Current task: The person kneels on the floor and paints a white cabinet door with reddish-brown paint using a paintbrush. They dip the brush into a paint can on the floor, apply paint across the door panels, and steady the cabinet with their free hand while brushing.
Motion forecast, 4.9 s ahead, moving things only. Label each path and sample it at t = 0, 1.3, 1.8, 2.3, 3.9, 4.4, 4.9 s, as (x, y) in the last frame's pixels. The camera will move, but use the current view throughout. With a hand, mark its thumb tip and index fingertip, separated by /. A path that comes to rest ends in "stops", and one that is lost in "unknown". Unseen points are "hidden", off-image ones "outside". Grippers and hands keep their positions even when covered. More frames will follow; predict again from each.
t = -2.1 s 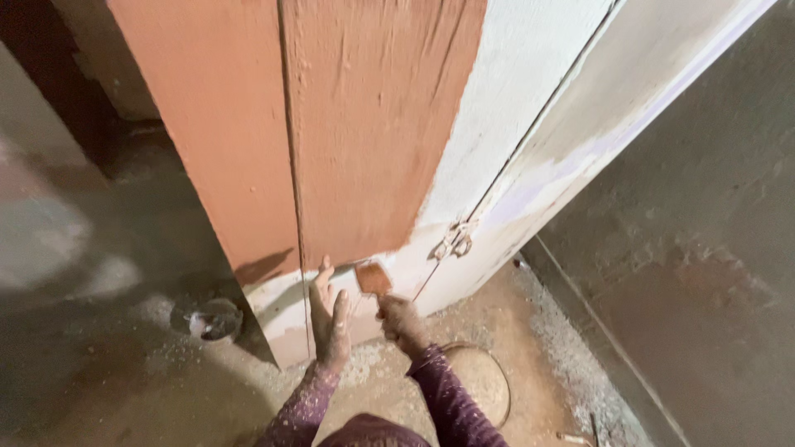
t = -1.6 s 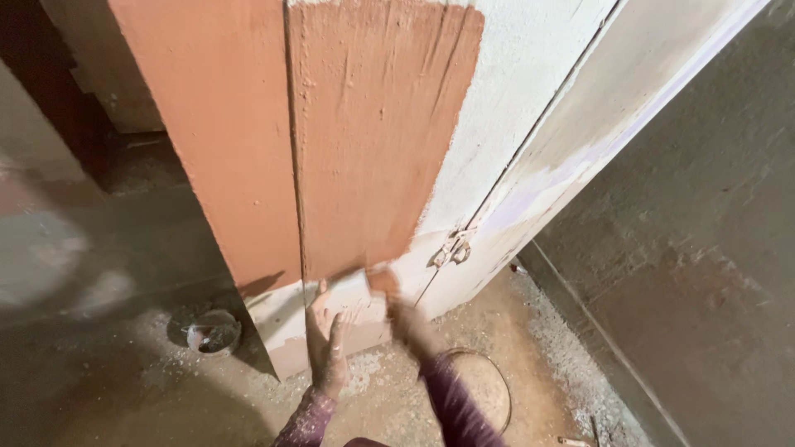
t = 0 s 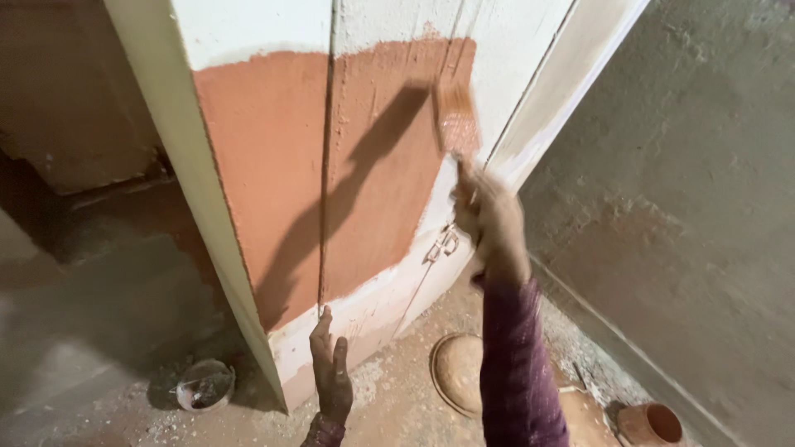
paintbrush: (458, 134) (405, 157) (370, 290) (376, 241) (360, 195) (318, 309) (295, 316)
left hand: (341, 339)/(327, 314) (357, 325)/(331, 306) (340, 331)/(316, 311) (330, 341)/(310, 317) (286, 366)/(274, 340) (255, 348)/(244, 310) (224, 334)/(222, 298)
right hand: (468, 194)/(456, 181) (424, 208)/(410, 198) (381, 304)/(376, 310) (381, 273)/(377, 254) (379, 247)/(366, 246) (321, 320)/(314, 322) (300, 329)/(295, 328)

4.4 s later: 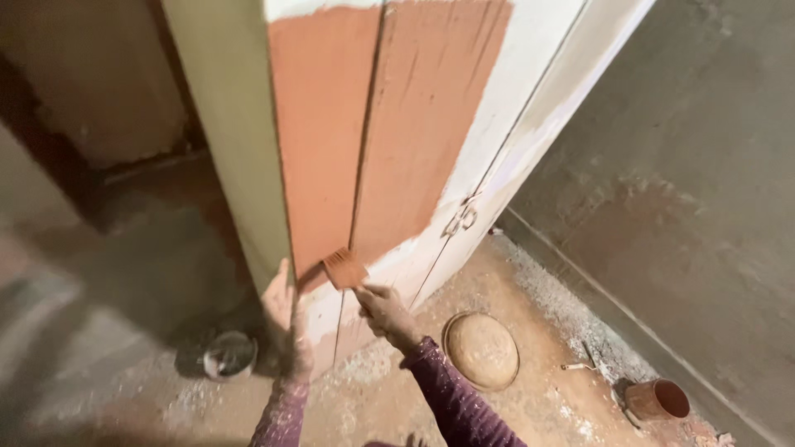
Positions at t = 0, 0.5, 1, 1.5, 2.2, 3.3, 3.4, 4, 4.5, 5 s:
paintbrush: (349, 273) (329, 279) (331, 249) (459, 398) outside outside outside (689, 427) (663, 422) (643, 423)
reddish-brown paint can: (656, 401) (656, 401) (656, 401) (656, 401) (656, 401) (656, 401) (656, 401) (656, 401) (661, 412) (649, 422)
left hand: (299, 303)/(284, 271) (271, 289)/(264, 259) (274, 322)/(269, 297) (413, 356)/(399, 337) outside/(609, 439) outside outside (669, 437)/(668, 418) (643, 435)/(656, 424) outside/(626, 437)
right hand: (353, 283)/(345, 285) (335, 290)/(328, 290) (355, 274)/(346, 266) (455, 410)/(451, 399) outside outside outside (686, 446)/(692, 444) (671, 429)/(669, 424) (643, 424)/(649, 429)

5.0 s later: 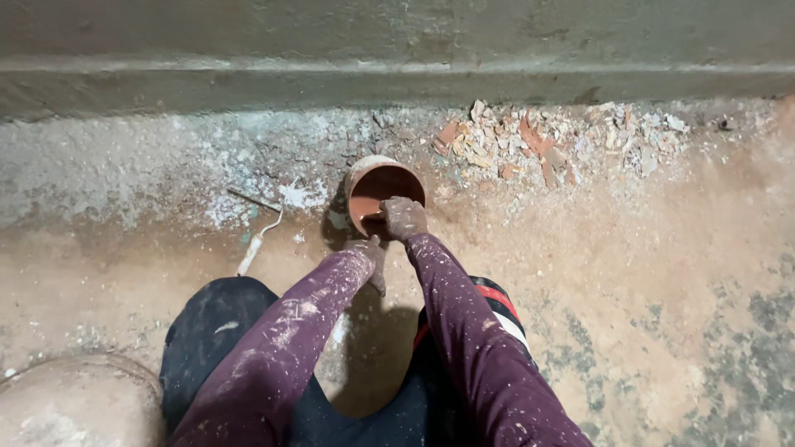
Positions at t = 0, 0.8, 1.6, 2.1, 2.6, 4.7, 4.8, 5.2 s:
paintbrush: (376, 216) (390, 188) (435, 180) (410, 197) (412, 175) hidden hidden hidden
reddish-brown paint can: (384, 195) (383, 176) (382, 169) (382, 172) (383, 169) hidden hidden hidden
left hand: (382, 295)/(375, 259) (387, 275)/(375, 240) (394, 264)/(386, 223) stops
right hand: (376, 218)/(387, 214) (410, 185)/(412, 182) (463, 178)/(461, 181) (436, 205)/(417, 197) (449, 189)/(438, 177) unknown

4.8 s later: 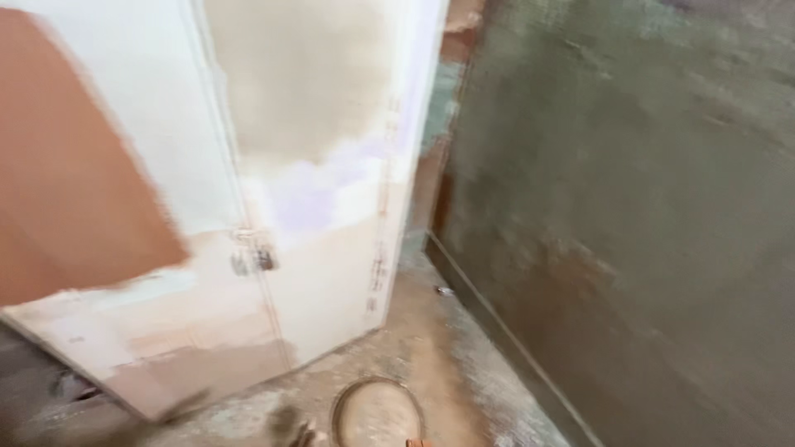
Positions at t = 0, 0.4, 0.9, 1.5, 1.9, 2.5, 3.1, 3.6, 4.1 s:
paintbrush: (419, 443) (273, 374) (233, 323) (141, 119) (86, 50) (116, 97) (82, 51) (90, 34) (98, 56)
left hand: outside/(350, 406) (200, 358)/(180, 305) (105, 238)/(66, 167) (54, 110)/(53, 51) (79, 119)/(63, 68) (74, 145)/(49, 91) (85, 161)/(38, 97) (104, 172)/(60, 112) (111, 184)/(60, 120)
right hand: (374, 429)/(379, 410) (270, 386)/(280, 361) (243, 347)/(248, 332) (162, 169)/(166, 149) (114, 110)/(113, 80) (135, 134)/(140, 114) (109, 90)/(111, 78) (112, 74)/(121, 61) (122, 78)/(129, 76)

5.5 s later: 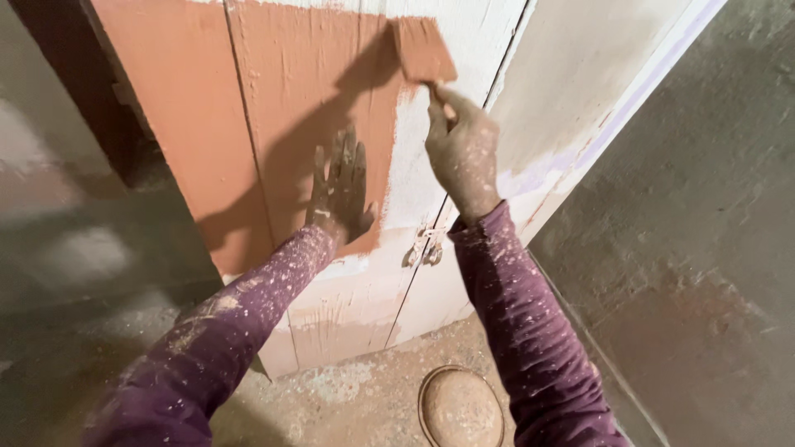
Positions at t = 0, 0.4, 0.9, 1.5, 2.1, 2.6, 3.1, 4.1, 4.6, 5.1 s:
paintbrush: (426, 58) (417, 111) (420, 127) (430, 122) (439, 78) (438, 88) (446, 48) (439, 84) (418, 131) (405, 141)
left hand: (375, 205)/(356, 141) (368, 208)/(353, 144) (371, 207)/(354, 148) (370, 232)/(355, 175) (388, 246)/(373, 191) (384, 249)/(367, 200) (395, 205)/(377, 150) (386, 158)/(382, 98) (375, 161)/(370, 103) (357, 165)/(355, 111)
right hand: (432, 111)/(434, 96) (432, 134)/(428, 130) (434, 138)/(431, 132) (442, 147)/(440, 139) (447, 131)/(448, 119) (447, 138)/(447, 125) (454, 98)/(456, 86) (448, 108)/(448, 103) (431, 138)/(427, 140) (416, 158)/(413, 154)

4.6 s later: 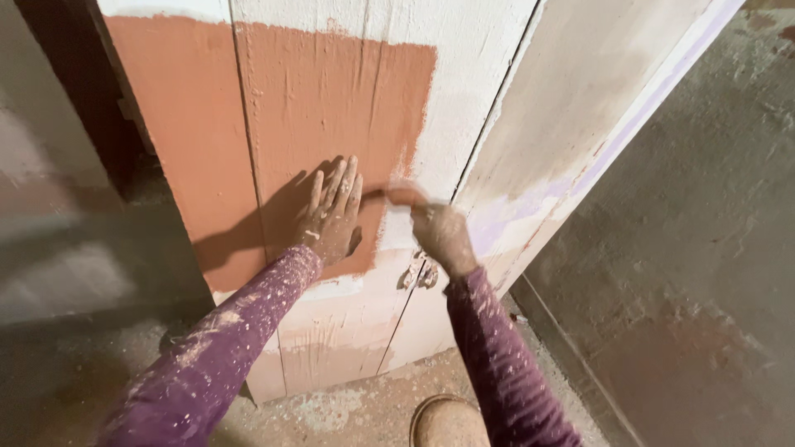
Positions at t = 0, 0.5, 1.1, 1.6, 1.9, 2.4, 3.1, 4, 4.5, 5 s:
paintbrush: (406, 197) (393, 206) (388, 152) (388, 79) (378, 192) (377, 112) (388, 129) (387, 145) (379, 229) (373, 252)
left hand: (361, 228)/(358, 172) (342, 230)/(341, 178) (332, 224)/(326, 167) (336, 216)/(325, 156) (345, 226)/(334, 174) (339, 238)/(331, 184) (340, 252)/(338, 202) (347, 255)/(343, 204) (345, 265)/(342, 212) (338, 269)/(331, 218)
right hand: (420, 206)/(416, 206) (404, 224)/(402, 218) (390, 186)/(392, 171) (383, 146)/(389, 126) (385, 214)/(379, 206) (384, 155)/(386, 140) (385, 179)/(392, 159) (385, 195)/(388, 181) (381, 243)/(378, 249) (379, 273)/(372, 258)

